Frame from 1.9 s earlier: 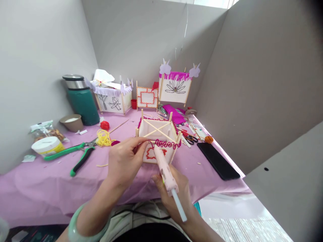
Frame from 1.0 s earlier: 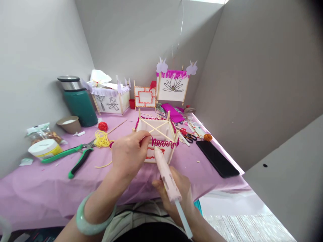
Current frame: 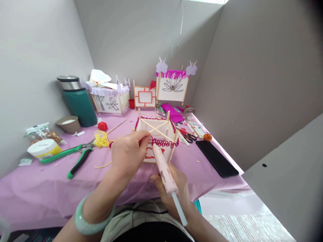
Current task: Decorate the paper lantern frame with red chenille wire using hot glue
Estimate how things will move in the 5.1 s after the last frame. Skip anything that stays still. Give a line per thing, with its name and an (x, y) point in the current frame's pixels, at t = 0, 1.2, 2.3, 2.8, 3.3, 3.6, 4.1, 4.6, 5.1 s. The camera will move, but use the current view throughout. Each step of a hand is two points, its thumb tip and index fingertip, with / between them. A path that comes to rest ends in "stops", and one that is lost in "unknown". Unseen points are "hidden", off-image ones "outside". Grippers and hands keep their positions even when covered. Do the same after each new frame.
left hand: (147, 137)/(150, 138) (146, 138)/(149, 138) (147, 148)/(149, 146) stops
right hand: (154, 173)/(159, 178) (153, 172)/(157, 175) (153, 174)/(156, 173) (155, 175)/(158, 176) (154, 174)/(158, 175) (154, 174)/(158, 177) (153, 174)/(155, 172) (153, 173)/(157, 173) (155, 174)/(158, 175)

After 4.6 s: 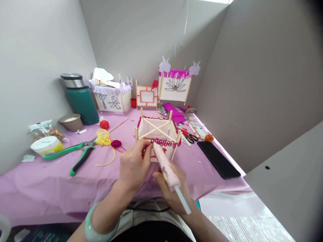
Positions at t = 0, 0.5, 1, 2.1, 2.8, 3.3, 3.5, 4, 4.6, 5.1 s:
pink hot glue gun: (166, 167) (168, 170) (165, 169) (161, 167) (161, 168) (162, 172) (162, 170) (161, 171) (160, 177) (159, 169)
dark red yarn strand: (152, 143) (152, 143) (151, 146) (150, 148) (149, 150) (144, 147) (147, 142) (151, 138) stops
left hand: (150, 146)/(151, 145) (151, 145)/(151, 145) (149, 151)/(149, 147) (148, 151)/(149, 147) (148, 153)/(145, 151) (140, 149)/(141, 149) (142, 143)/(146, 141) (147, 135)/(151, 135) stops
right hand: (155, 172)/(159, 172) (157, 174)/(160, 174) (154, 173)/(158, 175) (151, 172)/(155, 173) (151, 172)/(157, 175) (151, 176)/(156, 178) (151, 175)/(157, 177) (151, 174)/(157, 176) (150, 181)/(156, 180) (148, 174)/(155, 173)

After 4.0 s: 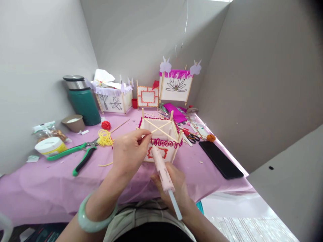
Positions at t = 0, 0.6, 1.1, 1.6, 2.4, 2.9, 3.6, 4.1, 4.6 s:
pink hot glue gun: (163, 171) (162, 177) (161, 169) (162, 168) (163, 167) (163, 168) (168, 168) (167, 165) (168, 162)
dark red yarn strand: (152, 138) (153, 138) (153, 139) (152, 139) (152, 138) (151, 141) (151, 144) stops
left hand: (149, 135)/(152, 135) (151, 135)/(154, 134) (150, 136)/(153, 135) (150, 136)/(152, 135) (149, 136)/(151, 136) (148, 144)/(148, 145) (149, 146)/(152, 145) stops
right hand: (152, 174)/(159, 177) (152, 182)/(158, 180) (149, 174)/(156, 173) (151, 172)/(157, 172) (152, 170)/(158, 173) (152, 171)/(158, 173) (156, 174)/(161, 176) (156, 170)/(159, 175) (158, 169)/(159, 176)

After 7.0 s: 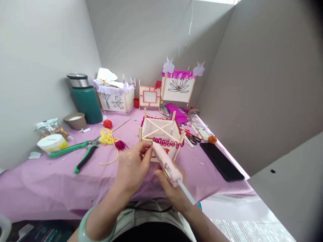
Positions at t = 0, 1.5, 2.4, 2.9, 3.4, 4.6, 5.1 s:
pink hot glue gun: (168, 166) (161, 167) (158, 166) (158, 167) (164, 172) (161, 171) (161, 170)
dark red yarn strand: (152, 145) (146, 148) (146, 148) (146, 146) (150, 140) (152, 138) (152, 138)
left hand: (151, 149)/(152, 148) (143, 151)/(145, 149) (142, 151)/(145, 149) (143, 149)/(146, 147) (145, 142)/(148, 141) (149, 137)/(153, 137) (149, 137)/(153, 138)
right hand: (156, 171)/(158, 170) (150, 171)/(154, 172) (147, 170)/(152, 169) (148, 171)/(153, 171) (152, 175)/(157, 178) (151, 176)/(156, 176) (150, 174)/(157, 176)

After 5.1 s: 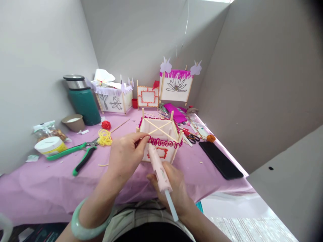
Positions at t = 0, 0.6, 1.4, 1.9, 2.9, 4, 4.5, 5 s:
pink hot glue gun: (159, 170) (157, 166) (160, 166) (162, 166) (158, 166) (173, 180) (196, 175) (197, 177)
dark red yarn strand: (149, 138) (147, 139) (147, 141) (147, 143) (147, 145) (144, 154) (144, 155) (154, 146)
left hand: (146, 138)/(150, 139) (144, 141)/(145, 142) (145, 145)/(148, 144) (146, 147)/(147, 144) (147, 147)/(148, 144) (139, 147)/(136, 146) (144, 130)/(144, 131) (149, 151)/(152, 145)
right hand: (149, 175)/(155, 176) (147, 172)/(153, 172) (149, 170)/(155, 172) (151, 171)/(156, 172) (148, 171)/(151, 169) (160, 187)/(162, 182) (183, 176)/(181, 172) (184, 176)/(182, 172)

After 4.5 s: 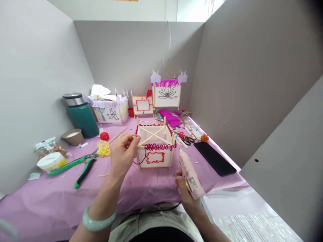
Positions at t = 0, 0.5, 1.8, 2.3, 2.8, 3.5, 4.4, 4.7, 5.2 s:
pink hot glue gun: (190, 175) (191, 176) (193, 177) (194, 176) (195, 178) (197, 175) (196, 173) (195, 175) (165, 179)
dark red yarn strand: (141, 161) (149, 151) (155, 149) (153, 150) (151, 151) (141, 163) (145, 163) stops
left hand: (139, 138)/(139, 139) (144, 157)/(147, 151) (162, 153)/(166, 148) (171, 153)/(178, 149) (158, 161)/(160, 158) (130, 161)/(134, 162) (126, 158)/(131, 156) (136, 170)/(139, 165) (139, 169)/(140, 170)
right hand: (178, 177)/(177, 173) (179, 177)/(177, 173) (181, 178)/(179, 174) (181, 179)/(179, 176) (182, 178)/(179, 174) (184, 173)/(182, 174) (185, 174)/(182, 173) (183, 175)/(181, 175) (155, 187)/(158, 186)

